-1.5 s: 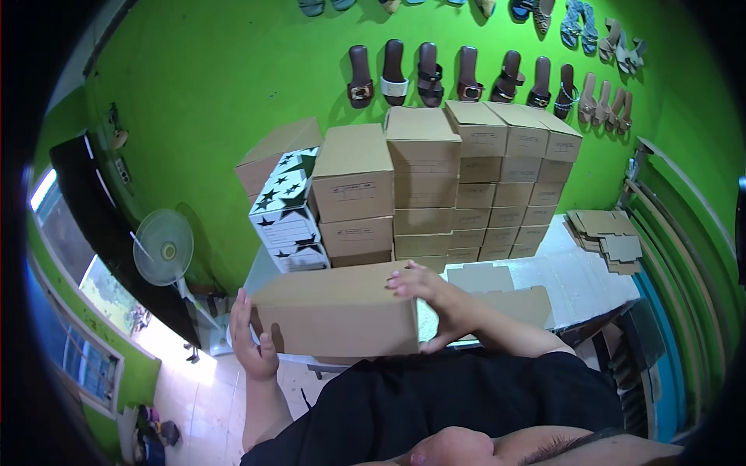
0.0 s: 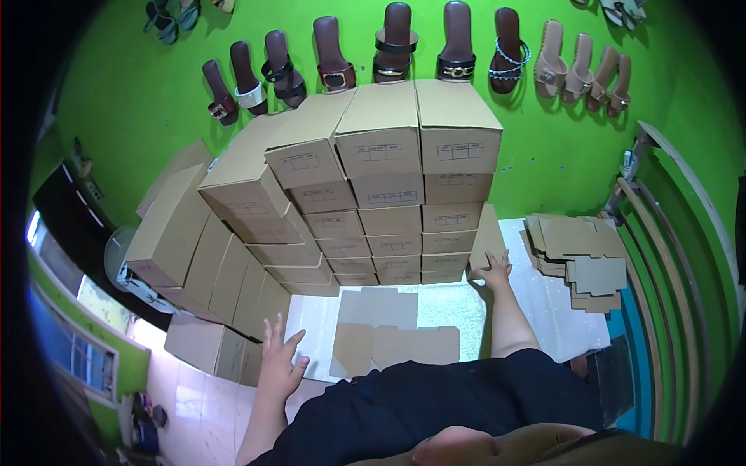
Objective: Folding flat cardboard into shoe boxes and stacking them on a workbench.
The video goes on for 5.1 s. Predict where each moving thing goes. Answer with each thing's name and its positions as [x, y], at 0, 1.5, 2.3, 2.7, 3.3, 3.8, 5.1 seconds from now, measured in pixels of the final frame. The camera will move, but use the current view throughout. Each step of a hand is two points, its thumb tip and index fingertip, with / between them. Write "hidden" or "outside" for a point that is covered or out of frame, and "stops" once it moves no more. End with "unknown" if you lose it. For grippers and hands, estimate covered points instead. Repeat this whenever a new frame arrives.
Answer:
brown cardboard shoe box: [486, 247] [473, 274] stops
brown cardboard shoe box: [207, 346] [207, 346] [203, 349] [211, 351] [219, 362] [369, 358] [488, 239]
left hand: [312, 357]/[303, 333] [173, 344]/[167, 333] [175, 344]/[172, 333] [186, 354]/[182, 344] [192, 367]/[185, 345] [233, 362]/[231, 348] [251, 381]/[247, 371]
right hand: [474, 271]/[491, 247] [265, 372]/[240, 344] [244, 362]/[213, 362] [268, 369]/[235, 351] [275, 389]/[241, 358] [425, 390]/[431, 325] [487, 247]/[513, 229]

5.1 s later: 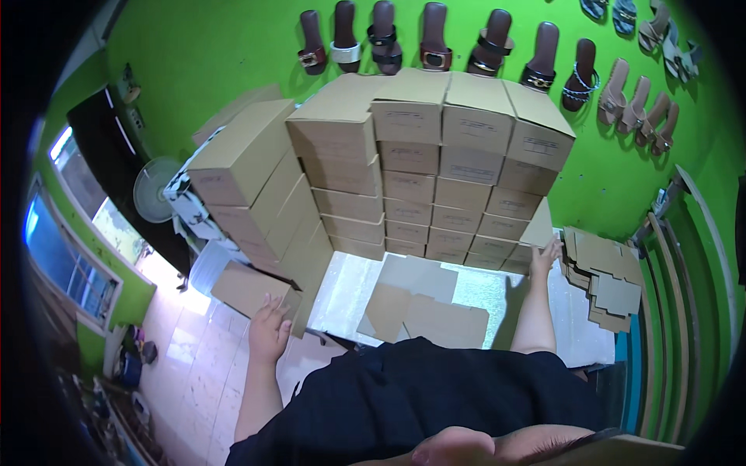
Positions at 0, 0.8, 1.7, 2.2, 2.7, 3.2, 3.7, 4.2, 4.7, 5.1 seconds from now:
brown cardboard shoe box: [253, 292] [261, 295] [248, 290] [436, 316] [594, 241] [550, 213] [549, 222] stops
brown cardboard shoe box: [268, 305] [268, 305] [268, 305] [268, 305] [268, 305] [268, 305] [268, 305] [268, 305] [254, 297] [246, 295]
left hand: [290, 320]/[286, 310] [239, 297]/[229, 281] [218, 295]/[217, 283] [283, 301]/[292, 288] [339, 305]/[343, 296] [331, 315]/[330, 307] [308, 303]/[308, 293] [258, 312]/[247, 296] [243, 306]/[242, 293] [238, 305]/[241, 294]
right hand: [531, 244]/[557, 233] [314, 330]/[284, 307] [274, 315]/[239, 305] [453, 324]/[451, 266] [584, 259]/[602, 221] [521, 247]/[533, 214] [505, 250]/[530, 222] [368, 318]/[346, 298] [313, 326]/[287, 309] [284, 305]/[258, 299]

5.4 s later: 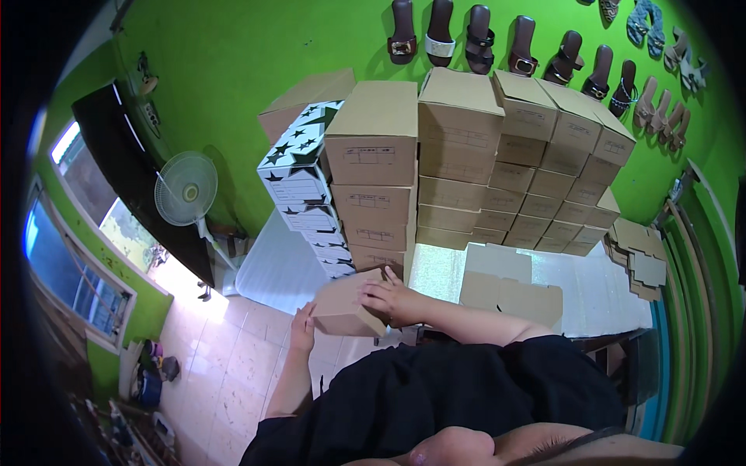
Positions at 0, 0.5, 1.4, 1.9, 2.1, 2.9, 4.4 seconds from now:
brown cardboard shoe box: [352, 304] [468, 275] [585, 271] [661, 218] [649, 186] [622, 196] [622, 196]
brown cardboard shoe box: [373, 133] [373, 133] [373, 133] [373, 133] [373, 133] [373, 133] [569, 60]
left hand: [313, 317]/[309, 302] [407, 333]/[379, 273] [560, 291]/[573, 245] [512, 275]/[511, 238] [501, 276]/[498, 242] [428, 298]/[418, 267] [337, 246]/[324, 221]
right hand: [389, 318]/[361, 300] [530, 286]/[512, 232] [573, 294]/[585, 247] [666, 228]/[673, 202] [651, 208]/[657, 189] [592, 198]/[614, 180] [592, 138]/[625, 124]

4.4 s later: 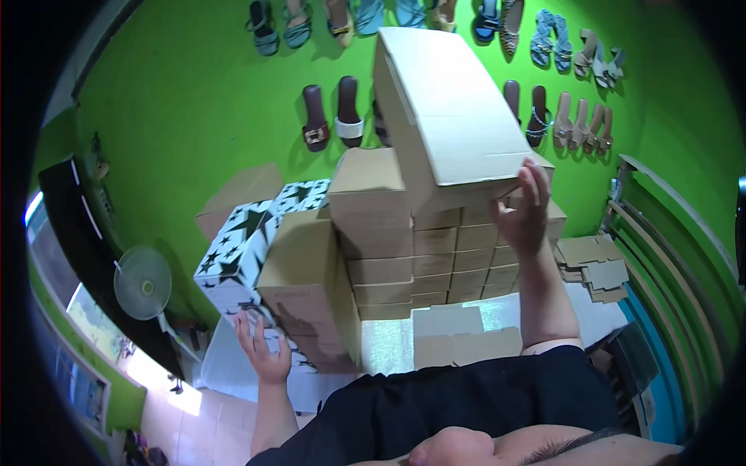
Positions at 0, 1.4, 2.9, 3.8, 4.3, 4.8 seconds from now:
brown cardboard shoe box: [452, 122] [557, 205] stops
brown cardboard shoe box: [301, 263] [301, 263] [356, 240] [573, 171] [557, 168] [559, 171]
left hand: [277, 338]/[260, 318] [368, 341]/[358, 314] [302, 353]/[277, 327] [396, 352]/[384, 328] [390, 364]/[379, 336] [349, 374]/[330, 346]
right hand: [495, 189]/[520, 169] [545, 228]/[558, 201] [403, 295]/[422, 271] [589, 210]/[604, 183] [573, 207]/[568, 174] [434, 290]/[425, 261]

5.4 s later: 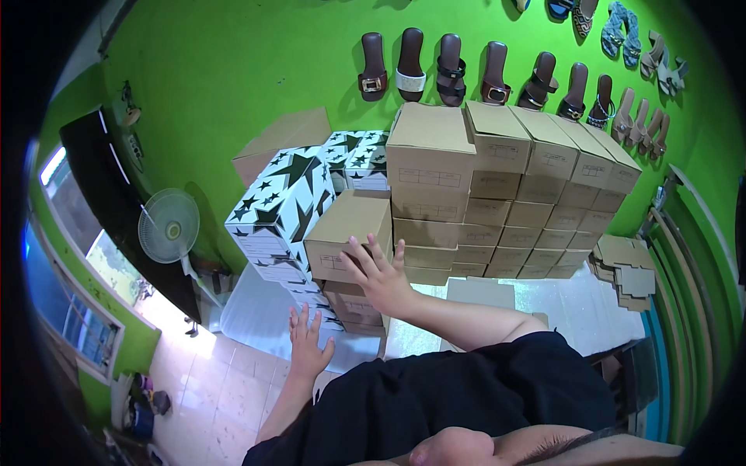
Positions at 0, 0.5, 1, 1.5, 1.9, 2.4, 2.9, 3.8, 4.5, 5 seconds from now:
brown cardboard shoe box: [350, 235] [394, 248] [581, 289] [628, 254] [599, 257] [590, 254] [589, 267] stops
brown cardboard shoe box: [353, 294] [353, 294] [353, 294] [353, 294] [353, 294] [353, 294] [353, 294] [361, 264] [431, 267] [633, 277]
left hand: [330, 340]/[320, 312] [352, 324]/[351, 303] [442, 307]/[448, 278] [499, 316]/[510, 287] [494, 324]/[503, 296] [480, 338]/[484, 309] [458, 336]/[459, 306] [349, 320]/[327, 304] [381, 326]/[376, 305] [470, 317]/[471, 301]
right hand: [365, 282]/[345, 254] [441, 271]/[430, 239] [595, 326]/[613, 292] [627, 290]/[639, 267] [587, 280]/[604, 258] [581, 270]/[575, 262] [558, 305]/[561, 288] [386, 323]/[362, 311] [467, 301]/[467, 246] [628, 297]/[641, 265]

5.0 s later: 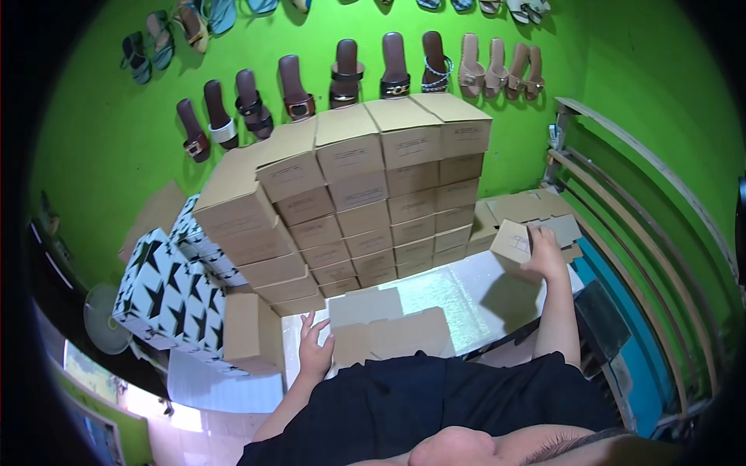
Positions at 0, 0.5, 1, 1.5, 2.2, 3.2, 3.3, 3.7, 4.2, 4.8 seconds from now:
brown cardboard shoe box: [515, 246] [499, 219] [484, 214] [481, 216] [482, 227] stops
brown cardboard shoe box: [251, 330] [251, 330] [251, 330] [251, 330] [251, 330] [249, 330] [251, 334] [268, 336] [454, 280] [505, 191]
left hand: [332, 340]/[329, 324] [369, 335]/[365, 321] [362, 344]/[357, 331] [349, 350]/[342, 337] [269, 368]/[249, 351] [256, 375]/[234, 349] [257, 373]/[234, 347] [289, 369]/[271, 345] [364, 344]/[368, 324] unknown
right hand: [525, 266]/[532, 225] [511, 242]/[516, 212] [483, 221]/[487, 213] [483, 234]/[496, 220] [364, 323]/[362, 305] [273, 365]/[279, 321] [281, 363]/[281, 316] [311, 363]/[304, 309] [488, 303]/[492, 255] [516, 226]/[523, 194]

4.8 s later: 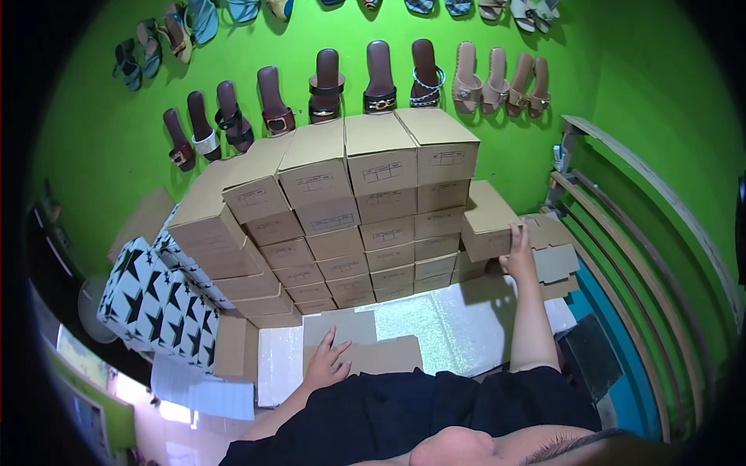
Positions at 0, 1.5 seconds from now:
brown cardboard shoe box: [491, 220] [443, 239]
right hand: [504, 256]/[514, 222] [300, 364]/[294, 330]

